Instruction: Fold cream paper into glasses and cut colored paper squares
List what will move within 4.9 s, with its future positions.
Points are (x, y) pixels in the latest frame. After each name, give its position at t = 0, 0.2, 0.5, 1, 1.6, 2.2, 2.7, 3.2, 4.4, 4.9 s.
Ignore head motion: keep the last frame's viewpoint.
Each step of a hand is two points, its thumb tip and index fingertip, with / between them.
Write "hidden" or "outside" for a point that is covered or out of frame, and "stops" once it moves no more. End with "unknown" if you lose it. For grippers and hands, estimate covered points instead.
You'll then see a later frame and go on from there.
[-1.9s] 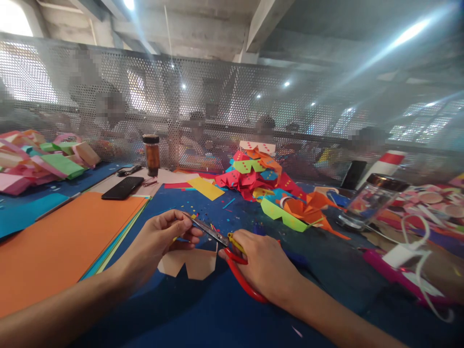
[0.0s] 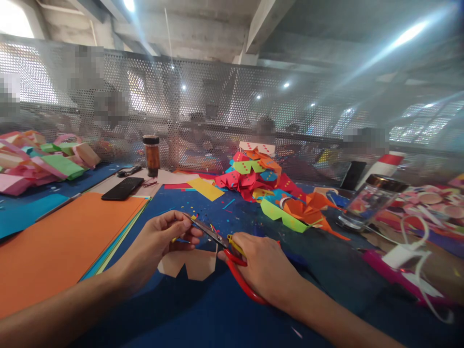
red and yellow scissors: (228, 249) (228, 249) (228, 248) (227, 247) (227, 249) (228, 249) (228, 249) (232, 241) (233, 237) (226, 245)
small yellow paper strip: (193, 218) (192, 219) (191, 222) (190, 219) (191, 220) (192, 220) (192, 220) (200, 235) (197, 223) (189, 213)
left hand: (196, 219)/(190, 227) (195, 219)/(191, 227) (195, 222)/(191, 225) (194, 221)/(190, 223) (196, 222)/(191, 225) (196, 221)/(191, 224) (197, 221)/(190, 225) (206, 234)/(198, 231) (202, 226)/(197, 230) (192, 216)/(188, 222)
right hand: (223, 253)/(237, 257) (223, 252)/(238, 257) (225, 249)/(238, 255) (223, 250)/(233, 249) (223, 253)/(237, 256) (225, 254)/(237, 257) (227, 253)/(238, 257) (218, 251)/(232, 257) (226, 244)/(235, 245) (225, 249)/(232, 251)

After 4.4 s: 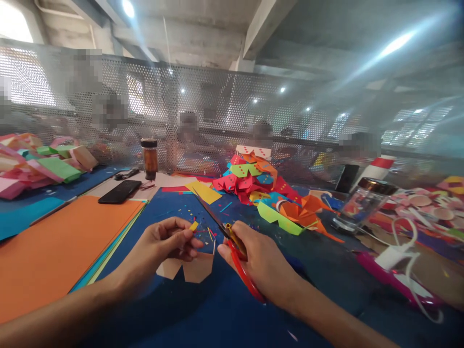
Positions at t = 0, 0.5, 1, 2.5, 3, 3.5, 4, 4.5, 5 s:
red and yellow scissors: (229, 240) (223, 248) (224, 250) (223, 249) (223, 251) (223, 251) (223, 251) (224, 249) (225, 247)
small yellow paper strip: (194, 226) (186, 216) (187, 219) (185, 219) (186, 221) (187, 221) (187, 221) (187, 223) (190, 231)
left hand: (199, 229)/(193, 233) (189, 219)/(185, 225) (190, 222)/(186, 228) (189, 221)/(186, 226) (189, 223)/(187, 229) (190, 222)/(186, 230) (190, 222)/(186, 230) (190, 222)/(187, 227) (194, 232)/(187, 233)
right hand: (223, 247)/(232, 248) (221, 252)/(229, 254) (220, 254)/(232, 259) (221, 251)/(228, 249) (219, 255)/(230, 258) (225, 254)/(232, 257) (222, 253)/(232, 257) (224, 251)/(232, 256) (218, 250)/(230, 253)

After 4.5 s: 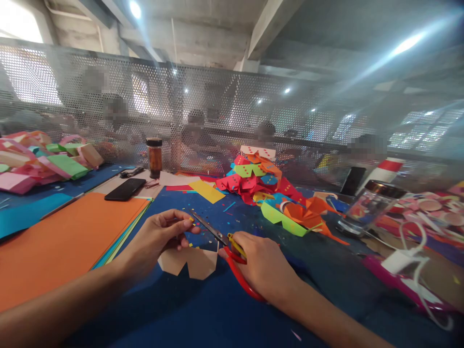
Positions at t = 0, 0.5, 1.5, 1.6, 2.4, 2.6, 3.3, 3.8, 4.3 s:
left hand: (196, 220)/(192, 224) (200, 229)/(192, 231) (192, 219)/(188, 221) stops
right hand: (228, 250)/(236, 255) (222, 249)/(234, 252) (221, 249)/(231, 246) (223, 248)/(233, 247) (226, 253)/(234, 254) (228, 252)/(234, 254) (228, 250)/(237, 255) (226, 249)/(238, 254) (223, 249)/(235, 251)

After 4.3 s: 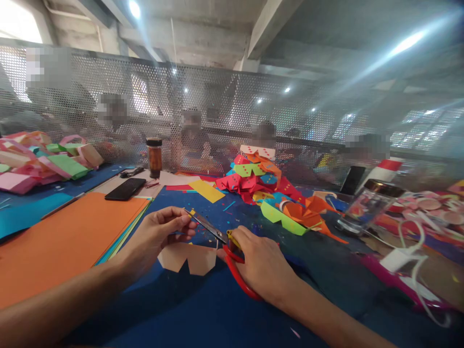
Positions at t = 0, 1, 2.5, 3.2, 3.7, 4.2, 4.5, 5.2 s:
right hand: (223, 247)/(234, 250) (228, 251)/(236, 254) (225, 249)/(233, 250) (230, 248)/(235, 249) stops

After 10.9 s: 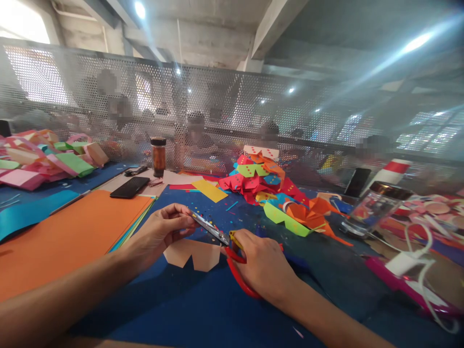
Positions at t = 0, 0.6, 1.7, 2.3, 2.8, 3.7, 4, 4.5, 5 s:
red and yellow scissors: (230, 246) (230, 245) (233, 238) (225, 200) (219, 206) stops
cream paper glasses: (192, 254) (192, 254) (192, 254) (192, 254) (188, 244) (179, 206) (180, 208) (178, 203) (179, 210)
blue hot glue gun: hidden hidden hidden (266, 246) (266, 246) (266, 246) (265, 245) (270, 251) (257, 238)
left hand: (195, 220)/(189, 214) (196, 219)/(189, 215) (192, 213)/(189, 212) (194, 200)/(191, 198) (182, 233)/(181, 236) (171, 201)/(168, 207) (172, 202)/(168, 209) (171, 198)/(166, 205) (170, 204)/(167, 209)
right hand: (229, 248)/(236, 250) (231, 247)/(238, 249) (230, 240)/(241, 247) (220, 204)/(231, 204) (214, 200)/(217, 195) (264, 234)/(267, 234) (273, 248)/(275, 248) (289, 262)/(284, 254) (268, 248)/(257, 227)

